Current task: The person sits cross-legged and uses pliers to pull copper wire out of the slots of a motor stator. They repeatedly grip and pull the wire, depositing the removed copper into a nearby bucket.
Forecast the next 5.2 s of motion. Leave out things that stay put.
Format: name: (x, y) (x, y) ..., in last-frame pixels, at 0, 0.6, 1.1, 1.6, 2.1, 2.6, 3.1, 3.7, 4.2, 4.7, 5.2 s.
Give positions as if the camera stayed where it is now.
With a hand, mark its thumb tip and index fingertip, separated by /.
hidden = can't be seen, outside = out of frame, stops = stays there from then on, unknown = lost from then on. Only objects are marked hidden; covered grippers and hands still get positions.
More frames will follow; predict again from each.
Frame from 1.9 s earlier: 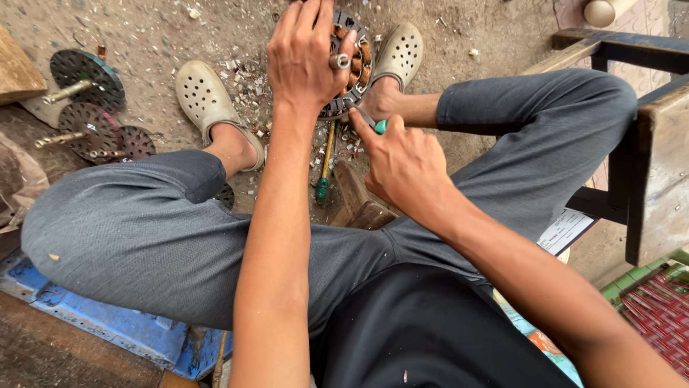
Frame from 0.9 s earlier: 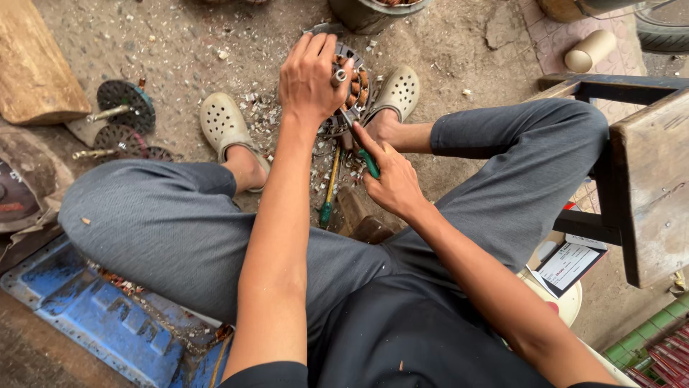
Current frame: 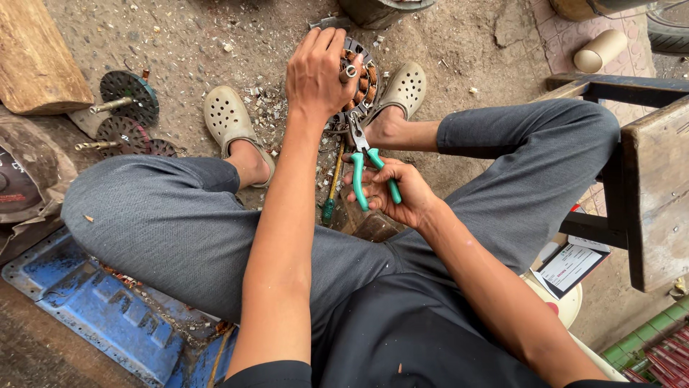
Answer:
green-handled pliers: (367, 160) (382, 185) (389, 169) (407, 170) (404, 173) (396, 170) (376, 144) (372, 143) (393, 165) outside (388, 143)
small copper wire coil: hidden hidden hidden hidden hidden hidden (349, 114) (364, 117) (380, 121) outside hidden
left hand: (356, 52)/(339, 28) (354, 55)/(338, 36) (360, 57)/(339, 43) (365, 71)/(354, 34) (366, 72)/(368, 18) (352, 66)/(337, 33) (351, 63)/(339, 31) (356, 65)/(339, 28) (347, 58)/(339, 27) (342, 58)/(336, 27) (347, 70)/(336, 38)
right hand: (375, 178)/(345, 156) (403, 216)/(375, 193) (395, 189)/(382, 178) (413, 191)/(400, 176) (411, 192)/(396, 176) (404, 191)/(389, 164) (394, 168)/(391, 148) (362, 155)/(360, 152) (384, 176)/(376, 168) (448, 45)/outside (387, 162)/(384, 135)

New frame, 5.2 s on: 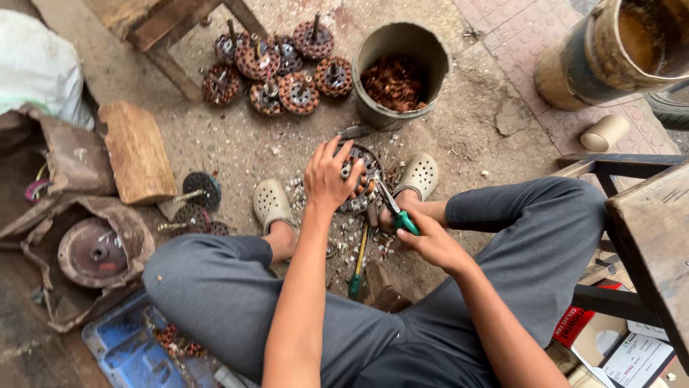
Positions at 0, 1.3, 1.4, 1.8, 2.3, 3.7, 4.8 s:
green-handled pliers: (398, 214) (377, 239) (373, 233) (375, 227) (397, 224) (376, 205) (377, 206)
left hand: (359, 161)/(349, 140) (360, 155)/(349, 138) (360, 154)/(350, 136) (361, 154)/(350, 135) (361, 153)/(349, 135) (358, 148)/(348, 133) (356, 146)/(348, 129)
right hand: (398, 231)/(394, 208) (383, 240)/(373, 246) (379, 231)/(367, 238) (379, 227)/(364, 234) (397, 235)/(392, 231) (381, 231)/(365, 195) (375, 236)/(365, 193)

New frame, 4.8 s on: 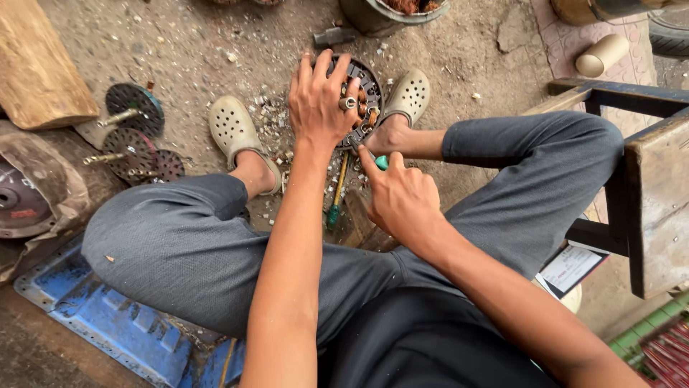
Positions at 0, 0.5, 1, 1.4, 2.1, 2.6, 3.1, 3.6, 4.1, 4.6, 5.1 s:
green-handled pliers: (377, 161) (372, 175) (369, 197) (359, 190) (369, 183) (370, 183) (392, 210) (405, 152) (400, 150) (420, 164) (509, 4)
small copper wire coil: (372, 117) (371, 124) (369, 120) (370, 118) (370, 120) (368, 121) (368, 120) (368, 120) (414, 70) (472, 6) outside
left hand: (354, 80)/(343, 54) (351, 83)/(343, 58) (352, 82)/(342, 56) (352, 81)/(342, 56) (351, 81)/(343, 57) (350, 82)/(345, 56) (348, 83)/(342, 57) (349, 84)/(345, 56) (354, 87)/(350, 60) (359, 88)/(356, 61) (351, 83)/(346, 59)
right hand: (372, 196)/(364, 144) (378, 206)/(362, 159) (391, 232)/(357, 200) (369, 210)/(344, 195) (378, 184)/(353, 186) (377, 182)/(356, 185) (395, 230)/(396, 224) (407, 173)/(402, 155) (409, 157)/(392, 163) (417, 178)/(406, 169) (491, 42)/(494, 17)

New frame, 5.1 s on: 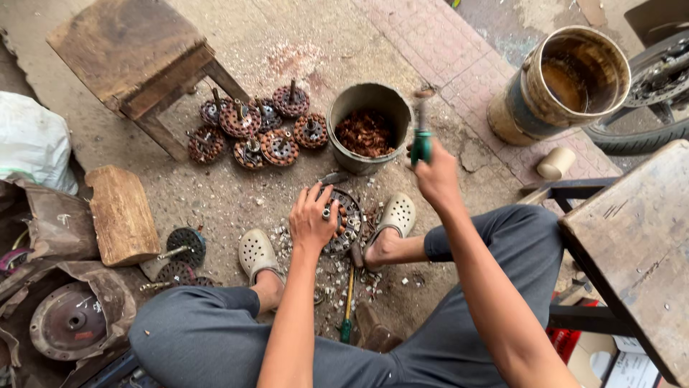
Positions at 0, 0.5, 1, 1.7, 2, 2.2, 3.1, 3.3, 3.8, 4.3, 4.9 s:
green-handled pliers: (421, 135) (389, 226) (367, 260) (387, 249) (373, 250) (374, 251) (367, 268) (378, 253) (367, 238) (367, 230) (370, 231)
right hand: (418, 157)/(416, 143) (395, 257)/(383, 240) (379, 264)/(363, 262) (393, 262)/(384, 255) (380, 252)/(368, 253) (379, 252)/(369, 257) (376, 276)/(369, 275) (380, 269)/(375, 256) (373, 259)/(364, 226) (371, 250)/(357, 221) (380, 253)/(359, 222)

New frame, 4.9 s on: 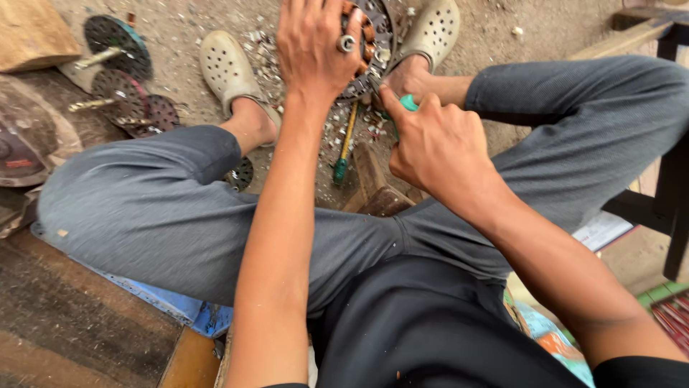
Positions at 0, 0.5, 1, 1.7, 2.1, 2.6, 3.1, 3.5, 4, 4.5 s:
green-handled pliers: (402, 103) (395, 120) (413, 142) (406, 119) (406, 110) (410, 97) (428, 160) (410, 121) (409, 117) (412, 163)
right hand: (409, 141)/(387, 84) (402, 155)/(384, 96) (419, 180)/(400, 145) (418, 151)/(410, 119) (420, 137)/(416, 125) (423, 114)/(428, 116) (439, 174)/(424, 160) (425, 127)/(406, 121) (418, 118)/(400, 119) (419, 174)/(410, 168)

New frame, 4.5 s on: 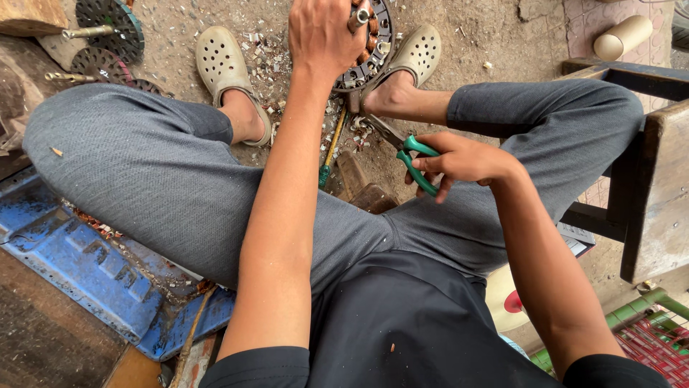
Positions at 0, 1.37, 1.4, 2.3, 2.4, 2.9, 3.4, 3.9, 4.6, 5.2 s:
green-handled pliers: (407, 150) (433, 102) (430, 103) (393, 112) (394, 111) (392, 122) (400, 113) (406, 97) (400, 116) (389, 128)
left hand: (357, 1)/(347, 7) (384, 19)/outside (385, 19)/outside (385, 20)/outside (385, 20)/outside (383, 17)/outside (384, 9)/outside (378, 11)/outside (375, 8)/outside (377, 10)/outside
right hand: (414, 158)/(404, 157) (430, 121)/(420, 107) (428, 122)/(419, 106) (394, 120)/(388, 128) (394, 119)/(389, 128) (387, 137)/(386, 135) (398, 129)/(399, 86) (408, 132)/(395, 78) (400, 148)/(393, 88) (399, 153)/(401, 101)

